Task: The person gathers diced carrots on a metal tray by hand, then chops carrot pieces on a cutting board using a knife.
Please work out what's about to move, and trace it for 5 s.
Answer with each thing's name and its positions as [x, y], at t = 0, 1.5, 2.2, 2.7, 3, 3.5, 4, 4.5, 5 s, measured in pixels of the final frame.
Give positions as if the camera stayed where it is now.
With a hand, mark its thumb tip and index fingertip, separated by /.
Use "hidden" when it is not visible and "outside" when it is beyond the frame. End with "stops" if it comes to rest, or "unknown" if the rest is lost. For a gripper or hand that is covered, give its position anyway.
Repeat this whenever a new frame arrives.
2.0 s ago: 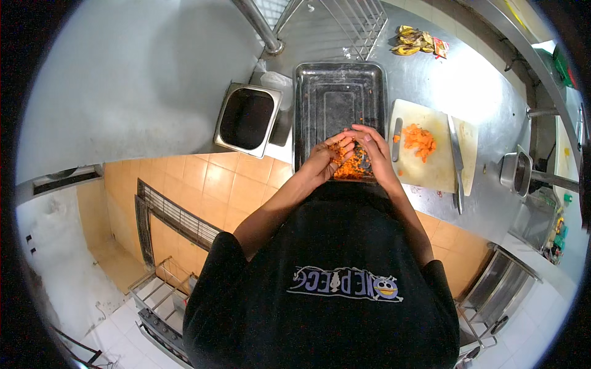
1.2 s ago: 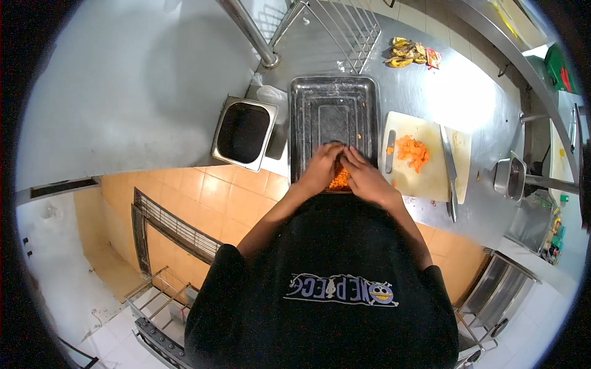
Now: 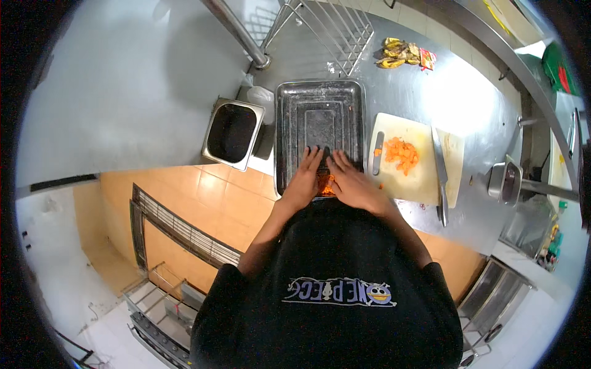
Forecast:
pile of carrot slices: [401, 154] [401, 154] [401, 154] [394, 150] [393, 150] [400, 154] [401, 149] [389, 149] [383, 146]
left hand: [314, 177]/[321, 149] [308, 160]/[307, 137] [302, 171]/[293, 154] [377, 171]/[379, 153] [389, 180]/[397, 172] [388, 188]/[394, 184] [402, 172]/[407, 163] [406, 156]/[405, 147] [418, 154]/[417, 149]
right hand: [331, 181]/[330, 158] [322, 186]/[316, 151] [323, 182]/[305, 159] [396, 145]/[399, 124] [403, 164]/[407, 146] [419, 154]/[417, 146] [445, 175]/[445, 167] [431, 190]/[440, 164] [439, 191]/[448, 168]

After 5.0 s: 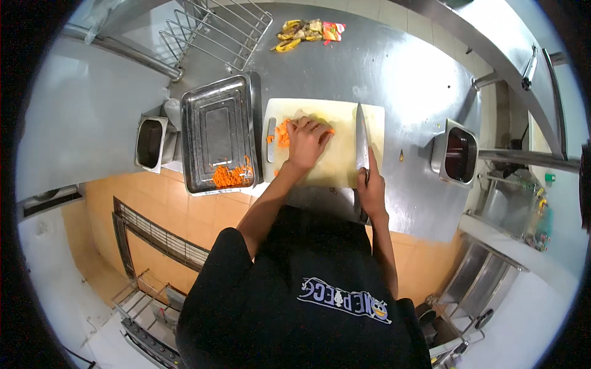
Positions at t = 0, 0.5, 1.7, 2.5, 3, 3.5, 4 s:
large kitchen knife: [363, 160] [358, 160] [371, 175] [346, 168] [351, 170] [356, 171] [380, 162]
left hand: [330, 136]/[328, 131] [343, 145]/[345, 122] [333, 140]/[331, 134] stops
right hand: [361, 173]/[370, 146] [361, 173]/[367, 147] [367, 188]/[384, 163] [351, 189]/[353, 160] [352, 197]/[356, 165] [365, 202]/[359, 168] [375, 181]/[391, 155]

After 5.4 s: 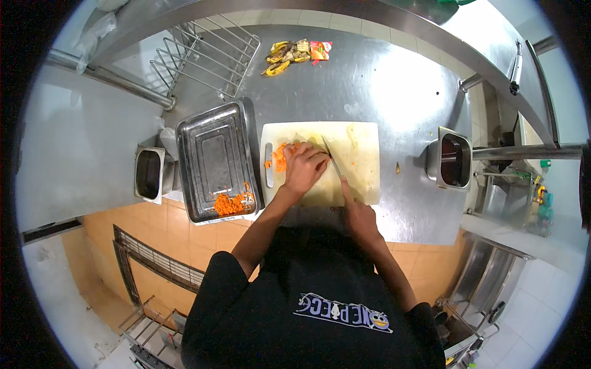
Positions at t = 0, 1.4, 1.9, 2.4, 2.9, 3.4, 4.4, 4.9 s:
large kitchen knife: [343, 180] [349, 194] [344, 183] [356, 183] [351, 192] [349, 188] [352, 186] [346, 174]
right hand: [348, 207]/[346, 178] [354, 222]/[354, 193] [350, 208]/[348, 180] [358, 202]/[360, 175] [356, 210]/[355, 183] [354, 208]/[354, 183] [357, 208]/[353, 182] [349, 186]/[346, 156]

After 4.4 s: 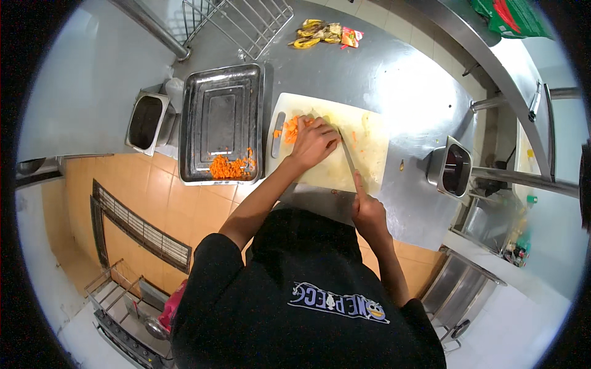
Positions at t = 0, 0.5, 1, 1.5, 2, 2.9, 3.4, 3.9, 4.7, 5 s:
large kitchen knife: [355, 173] [352, 160] [352, 169] [353, 175] [353, 177] [347, 154] [348, 161] [352, 160] [352, 164] [351, 165]
right hand: [355, 197]/[357, 169] [352, 173]/[356, 143] [354, 190]/[356, 161] [356, 201]/[358, 173] [357, 211]/[357, 176] [349, 175]/[350, 148] [350, 180]/[353, 154] [352, 180]/[357, 153] [351, 185]/[357, 158] [352, 184]/[358, 159]

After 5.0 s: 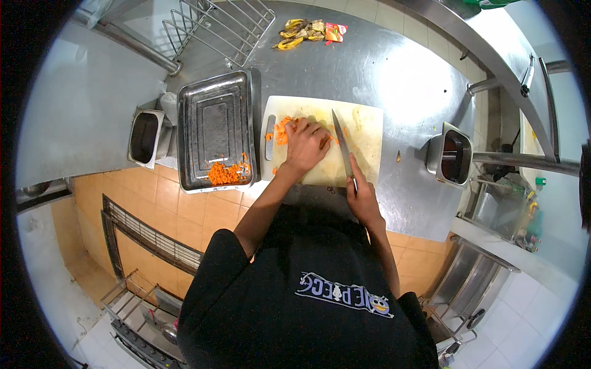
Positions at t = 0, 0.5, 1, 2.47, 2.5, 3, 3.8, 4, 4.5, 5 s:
large kitchen knife: [347, 161] [347, 163] [346, 163] [344, 162] [344, 163] [342, 161] [354, 171] [352, 173] [352, 178] [353, 179]
right hand: [349, 179]/[353, 153] [350, 184]/[351, 157] [350, 183]/[351, 157] [349, 188]/[348, 160] [348, 188]/[348, 161] [347, 182]/[348, 155] [355, 194]/[362, 168] [353, 195]/[360, 169] [354, 202]/[359, 175] [356, 206]/[358, 177]

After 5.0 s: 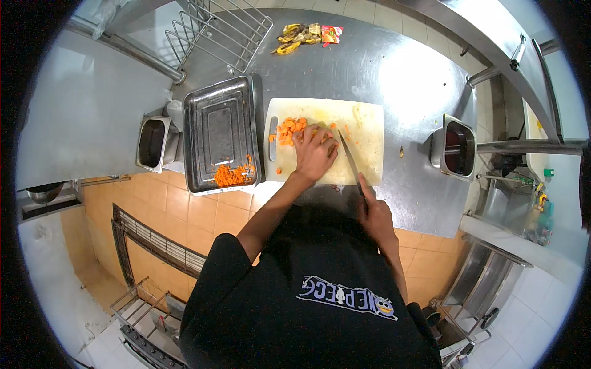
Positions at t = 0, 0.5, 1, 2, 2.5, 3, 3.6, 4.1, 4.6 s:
left hand: [334, 148]/[333, 146] [333, 150]/[332, 144] [334, 147]/[331, 144] [331, 147]/[330, 145] [337, 132]/[339, 128] [337, 137]/[336, 133] stops
right hand: [362, 203]/[362, 174] [361, 204]/[360, 175] [362, 202]/[363, 174] [363, 206]/[363, 178] [366, 197]/[374, 170] [362, 202]/[367, 173] [366, 198]/[366, 170] stops

